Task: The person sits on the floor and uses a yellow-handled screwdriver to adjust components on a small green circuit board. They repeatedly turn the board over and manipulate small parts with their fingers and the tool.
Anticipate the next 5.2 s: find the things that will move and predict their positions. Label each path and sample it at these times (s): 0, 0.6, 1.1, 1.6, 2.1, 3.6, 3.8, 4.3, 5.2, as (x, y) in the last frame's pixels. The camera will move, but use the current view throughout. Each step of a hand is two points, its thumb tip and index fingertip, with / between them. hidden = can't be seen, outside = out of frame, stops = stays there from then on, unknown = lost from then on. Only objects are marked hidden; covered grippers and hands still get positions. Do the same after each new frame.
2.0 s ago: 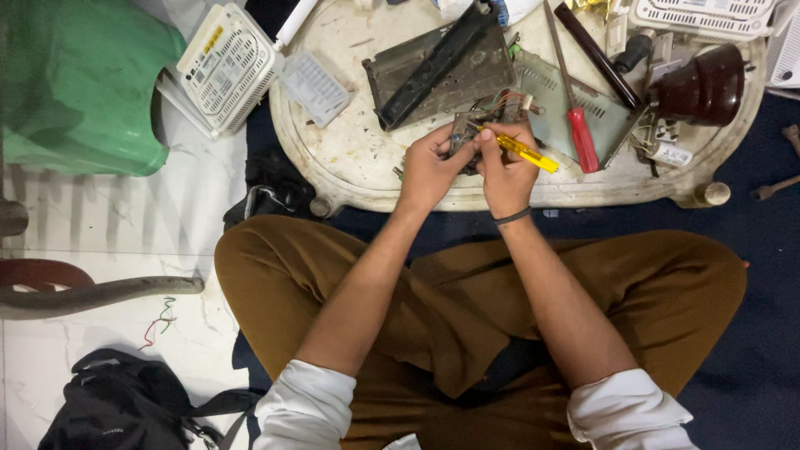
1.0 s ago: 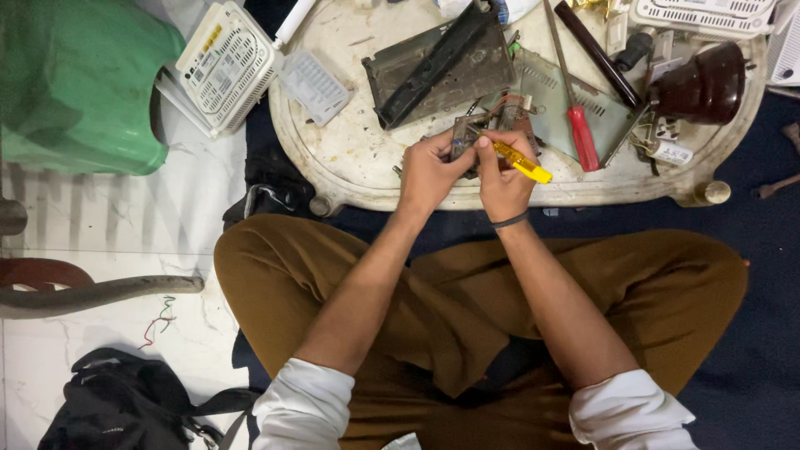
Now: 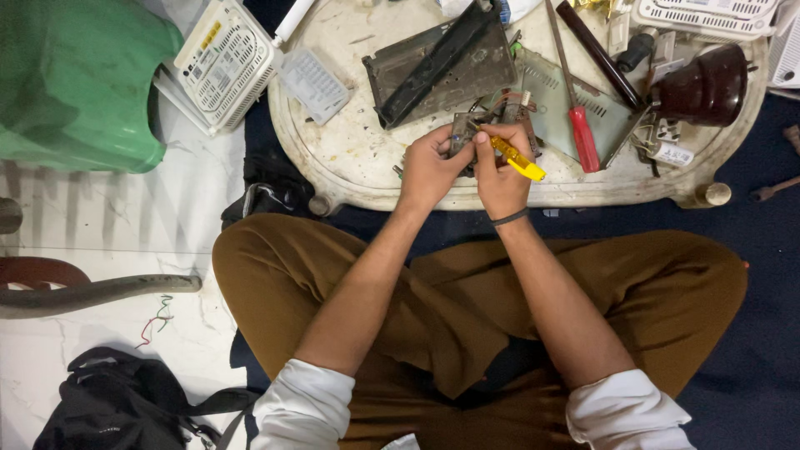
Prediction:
yellow-handled screwdriver: (512, 155) (508, 154) (516, 153) (514, 154) (510, 156) (508, 156) (501, 158) stops
left hand: (473, 144)/(472, 129) (472, 145)/(467, 137) (473, 146)/(473, 127) (473, 143)/(472, 127) (471, 146)/(467, 130) (472, 146)/(467, 136) (468, 146)/(462, 135) (463, 147)/(456, 137) (463, 146)/(453, 132)
right hand: (481, 135)/(483, 133) (479, 136)/(484, 137) (480, 137)/(484, 137) (480, 136)/(485, 133) (480, 136)/(484, 136) (476, 138)/(481, 137) (473, 139)/(478, 137) stops

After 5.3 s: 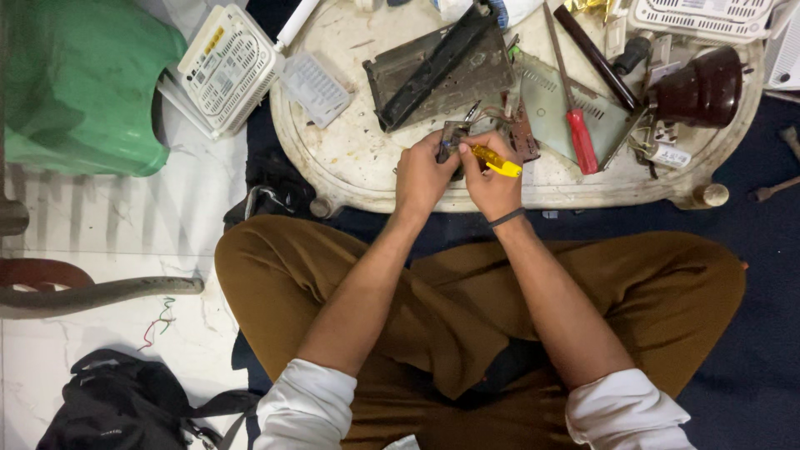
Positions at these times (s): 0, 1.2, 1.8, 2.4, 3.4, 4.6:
yellow-handled screwdriver: (491, 157) (493, 158) (491, 160) (489, 160) (491, 158) (517, 148)
left hand: (461, 150)/(452, 133) (460, 145)/(450, 131) (458, 148)/(445, 132) (457, 147)/(448, 130) (458, 144)/(448, 124) (438, 129)/(435, 116)
right hand: (464, 146)/(469, 145) (464, 144)/(468, 138) (462, 147)/(465, 142) (460, 149)/(462, 145) (463, 146)/(465, 142) (484, 132)/(491, 126)

